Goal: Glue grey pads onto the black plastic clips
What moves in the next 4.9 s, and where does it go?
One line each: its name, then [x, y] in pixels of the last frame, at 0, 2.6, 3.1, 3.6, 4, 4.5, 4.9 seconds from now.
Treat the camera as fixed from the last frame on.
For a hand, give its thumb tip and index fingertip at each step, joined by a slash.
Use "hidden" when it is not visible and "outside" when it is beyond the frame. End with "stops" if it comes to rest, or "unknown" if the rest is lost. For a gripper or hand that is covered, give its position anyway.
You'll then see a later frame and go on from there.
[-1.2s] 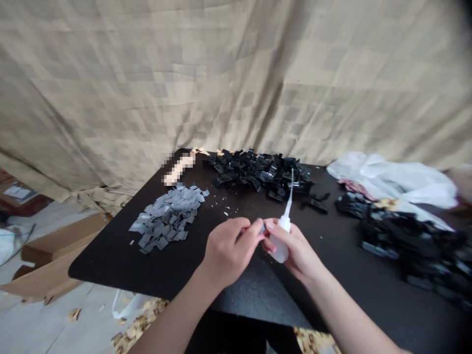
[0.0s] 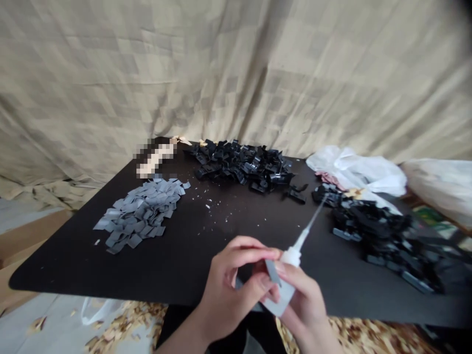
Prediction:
white glue bottle with long nozzle: [282, 283] hidden [318, 219] [331, 218] [279, 276] [275, 275] [272, 276]
black plastic clip: [254, 278] [251, 275] [252, 273] [246, 262] [249, 259] [249, 263] [246, 267]
grey pad: [272, 271] [272, 301] [272, 297] [264, 288] [263, 282] [250, 255] [249, 251]
left hand: [267, 275]/[274, 256] [266, 293]/[267, 308] [267, 290]/[268, 305] [260, 280]/[259, 293] [260, 276]/[263, 284] [247, 252]/[242, 248] [245, 248]/[241, 248]

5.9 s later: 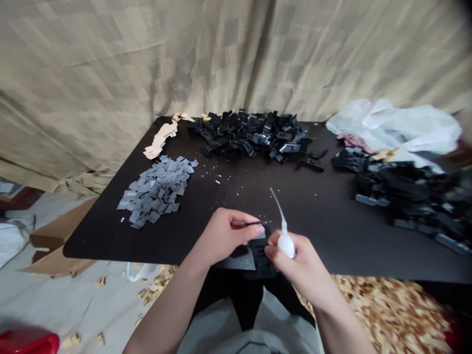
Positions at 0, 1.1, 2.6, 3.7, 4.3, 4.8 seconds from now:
white glue bottle with long nozzle: [285, 245] [313, 230] [331, 215] [310, 256] [313, 265] outside
black plastic clip: [261, 256] [288, 235] hidden hidden hidden hidden
grey pad: [259, 233] [286, 218] hidden hidden hidden hidden
black plastic clip: hidden hidden [297, 190] [295, 210] [277, 215] [313, 214]
grey pad: hidden hidden hidden [282, 222] [285, 222] [330, 230]
left hand: [264, 228]/[265, 223] [248, 214]/[247, 208] [171, 184]/[172, 183] [280, 223]/[276, 223] [289, 216]/[285, 221] [328, 222]/[322, 229]
right hand: [266, 248]/[279, 258] [300, 230]/[306, 236] [320, 199]/[320, 193] [313, 237]/[316, 237] [303, 240]/[293, 243] outside

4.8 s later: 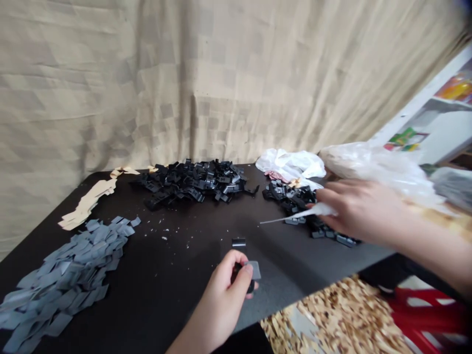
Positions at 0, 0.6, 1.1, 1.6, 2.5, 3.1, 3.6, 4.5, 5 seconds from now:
white glue bottle with long nozzle: [324, 208] [298, 217] [293, 218] [297, 220] [264, 266] [248, 277] [249, 282] [245, 283] [247, 280]
black plastic clip: [240, 258] [245, 272] [242, 272] [239, 270] [225, 265] [229, 265] [223, 282] [219, 296] [222, 293]
grey pad: [254, 269] [267, 291] [265, 292] [263, 292] [244, 280] [228, 282] [223, 267] [214, 264] [216, 266]
left hand: [251, 263]/[249, 270] [264, 281]/[261, 289] [260, 282]/[258, 290] [258, 282]/[258, 290] [241, 274]/[242, 280] [222, 282]/[225, 281] [220, 262]/[214, 263] [220, 270]/[223, 260] [225, 269]/[224, 254]
right hand: [321, 209]/[328, 208] [302, 199]/[310, 208] [299, 200]/[306, 209] [298, 201]/[311, 208] [246, 253]/[251, 264] [230, 265]/[234, 271] [226, 276]/[233, 284] [222, 286]/[230, 296] [231, 276]/[240, 286]

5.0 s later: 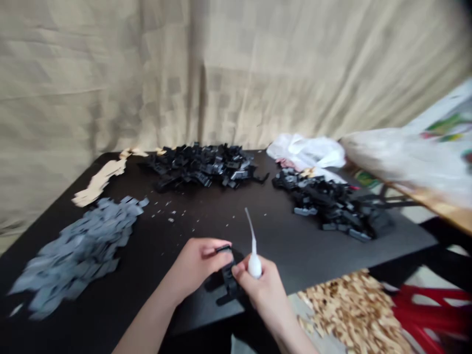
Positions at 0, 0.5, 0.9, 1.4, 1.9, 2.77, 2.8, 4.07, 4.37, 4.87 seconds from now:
white glue bottle with long nozzle: [254, 265] [295, 230] [266, 252] [265, 262] [261, 265] [255, 267] [254, 268] [218, 176] [205, 173] [228, 181]
black plastic clip: [229, 276] [269, 232] [240, 262] [239, 275] [235, 280] [227, 282] [227, 282] hidden hidden hidden
grey pad: [223, 250] [228, 238] [233, 237] [231, 246] [229, 252] [223, 254] [222, 255] hidden hidden hidden
left hand: [232, 253]/[232, 239] [238, 236]/[231, 222] [243, 242]/[243, 236] [242, 250]/[240, 255] [240, 256]/[230, 265] [233, 256]/[227, 263] [233, 255]/[226, 264] unknown
right hand: [238, 260]/[247, 271] [274, 227]/[280, 234] [243, 258]/[253, 264] [241, 268]/[254, 276] [238, 273]/[252, 280] [232, 274]/[246, 282] [232, 274]/[245, 283] [210, 178]/[215, 174] [195, 178]/[202, 169] [211, 186]/[219, 180]

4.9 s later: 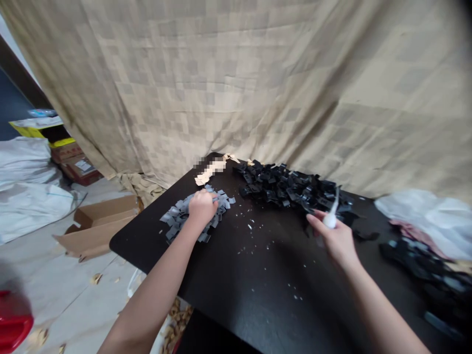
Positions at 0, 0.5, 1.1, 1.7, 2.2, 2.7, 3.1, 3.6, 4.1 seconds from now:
white glue bottle with long nozzle: [329, 221] [366, 324] outside outside outside outside outside outside outside
black plastic clip: [313, 218] [346, 294] outside outside [351, 323] [345, 321] [344, 322] [339, 321] [299, 309]
grey pad: [217, 200] [232, 211] outside outside [334, 340] outside outside outside [327, 318]
left hand: [217, 201]/[217, 197] [230, 211]/[233, 213] outside outside [312, 332]/[333, 338] [323, 351]/outside outside outside [317, 314]/[331, 324]
right hand: [308, 216]/[312, 213] [357, 293]/[343, 287] outside/[389, 344] outside/[359, 330] [372, 317]/[352, 307] [362, 314]/[343, 304] [362, 317]/[341, 307] [356, 314]/[332, 304] [328, 317]/[308, 323]

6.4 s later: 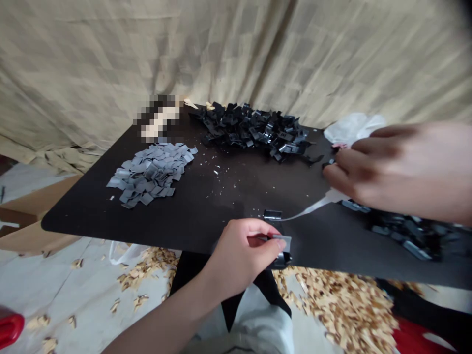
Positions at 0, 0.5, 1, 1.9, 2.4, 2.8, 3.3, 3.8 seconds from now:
white glue bottle with long nozzle: hidden hidden [347, 189] [289, 232] [288, 236] [289, 237] [285, 238] [282, 238]
black plastic clip: [276, 236] [277, 237] [268, 229] [262, 220] [258, 222] [258, 224] [255, 229] [252, 234]
grey pad: [282, 244] [283, 242] [274, 233] [264, 215] [260, 213] [259, 208] [255, 208] [252, 211]
left hand: [287, 242]/[285, 243] [287, 241]/[285, 241] [276, 230]/[277, 230] [258, 216]/[257, 212] [260, 207]/[252, 207] [261, 207]/[254, 199] [258, 210]/[258, 206] [262, 215]/[261, 211]

